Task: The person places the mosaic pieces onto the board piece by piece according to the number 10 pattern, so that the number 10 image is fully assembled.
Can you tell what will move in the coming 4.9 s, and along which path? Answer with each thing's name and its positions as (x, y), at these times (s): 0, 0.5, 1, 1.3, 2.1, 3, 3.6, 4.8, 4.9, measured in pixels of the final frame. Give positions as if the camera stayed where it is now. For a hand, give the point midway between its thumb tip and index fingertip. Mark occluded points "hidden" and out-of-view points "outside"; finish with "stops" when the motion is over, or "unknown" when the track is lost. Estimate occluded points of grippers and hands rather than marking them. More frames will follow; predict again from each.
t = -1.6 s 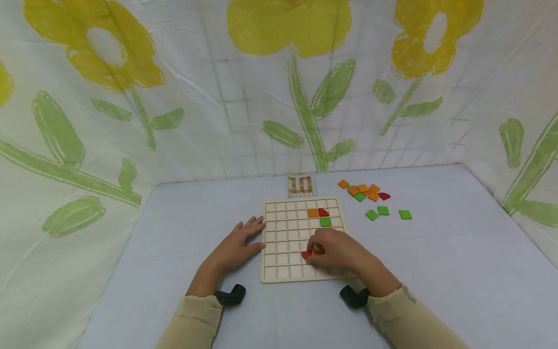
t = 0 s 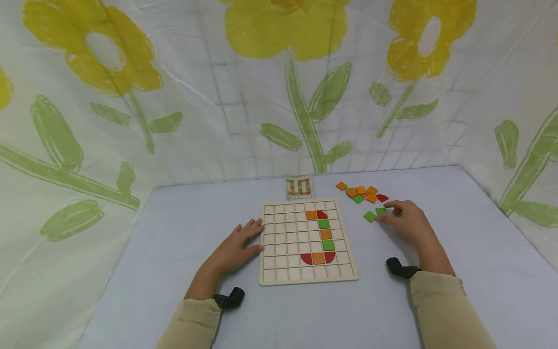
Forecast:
green square tile: (370, 216) (370, 216) (369, 218) (366, 219) (307, 244) stops
right hand: (378, 212) (365, 217) (365, 219) (362, 220) (302, 247) (300, 248) (310, 238) (367, 200) (366, 202)

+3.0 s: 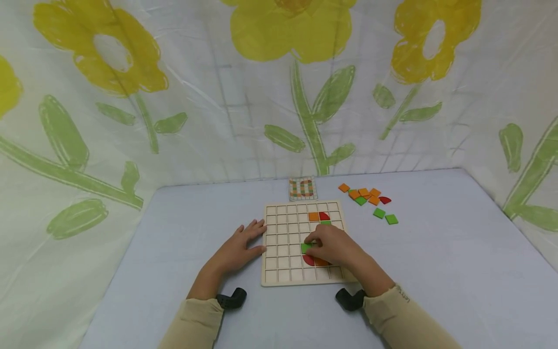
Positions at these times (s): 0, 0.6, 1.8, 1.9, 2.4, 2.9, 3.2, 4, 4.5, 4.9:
orange square tile: (374, 201) (374, 201) (372, 201) (372, 202) (371, 204) (354, 203) (324, 211) (305, 236) stops
right hand: (303, 249) (312, 240) (370, 202) (369, 204) (368, 205) (351, 204) (321, 214) (300, 238) (299, 238) (306, 230)

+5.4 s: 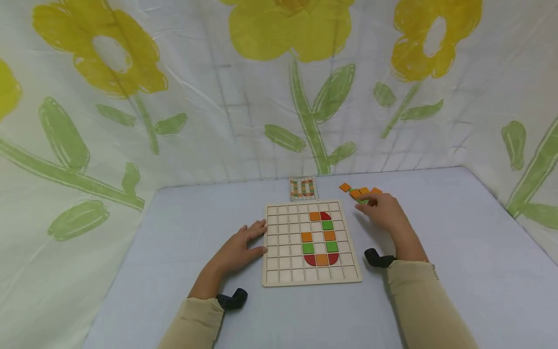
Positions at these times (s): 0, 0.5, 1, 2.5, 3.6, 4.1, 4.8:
green square tile: (393, 219) (393, 219) (391, 217) (326, 215) (305, 226) stops
right hand: (355, 203) (382, 205) (385, 219) (326, 218) (304, 225) (300, 226) (371, 193)

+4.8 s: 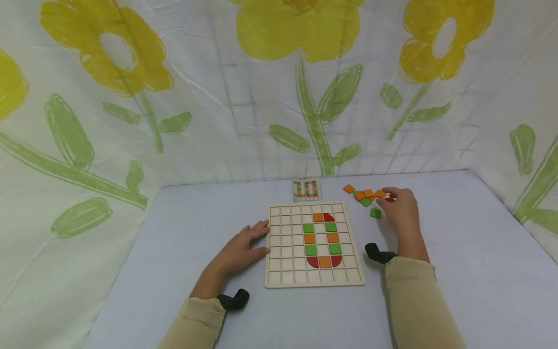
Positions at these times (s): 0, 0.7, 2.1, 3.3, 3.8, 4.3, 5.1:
red quarter-circle tile: (391, 200) (387, 204) (310, 217) stops
right hand: (376, 195) (381, 202) (306, 214) (303, 217) (330, 211) (369, 205) (376, 202)

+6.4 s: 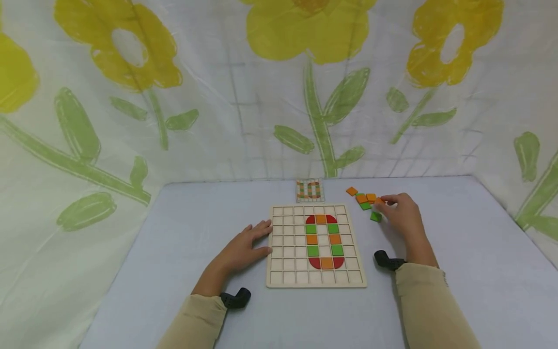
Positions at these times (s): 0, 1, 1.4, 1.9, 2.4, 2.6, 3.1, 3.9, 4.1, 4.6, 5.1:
orange square tile: (379, 202) (277, 220) stops
green square tile: (365, 206) (365, 206) (365, 206) (365, 206) (365, 206) (365, 206) (365, 206) (368, 205) (362, 204) (308, 214) (288, 220)
right hand: (374, 202) (272, 220) (273, 220) (300, 205) (353, 202) (364, 206) (363, 207) (367, 208) (360, 206) (303, 216) (284, 221)

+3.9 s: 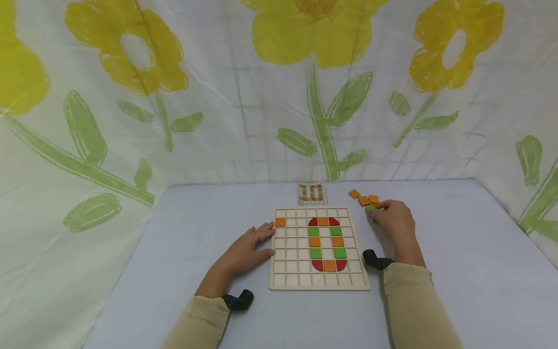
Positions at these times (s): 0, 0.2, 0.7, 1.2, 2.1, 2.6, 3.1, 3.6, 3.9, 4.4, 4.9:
green square tile: (371, 207) (364, 206) (310, 216) (291, 222) stops
right hand: (369, 210) (362, 208) (306, 218) (287, 223) (277, 224) (301, 217) (347, 203) (362, 201) stops

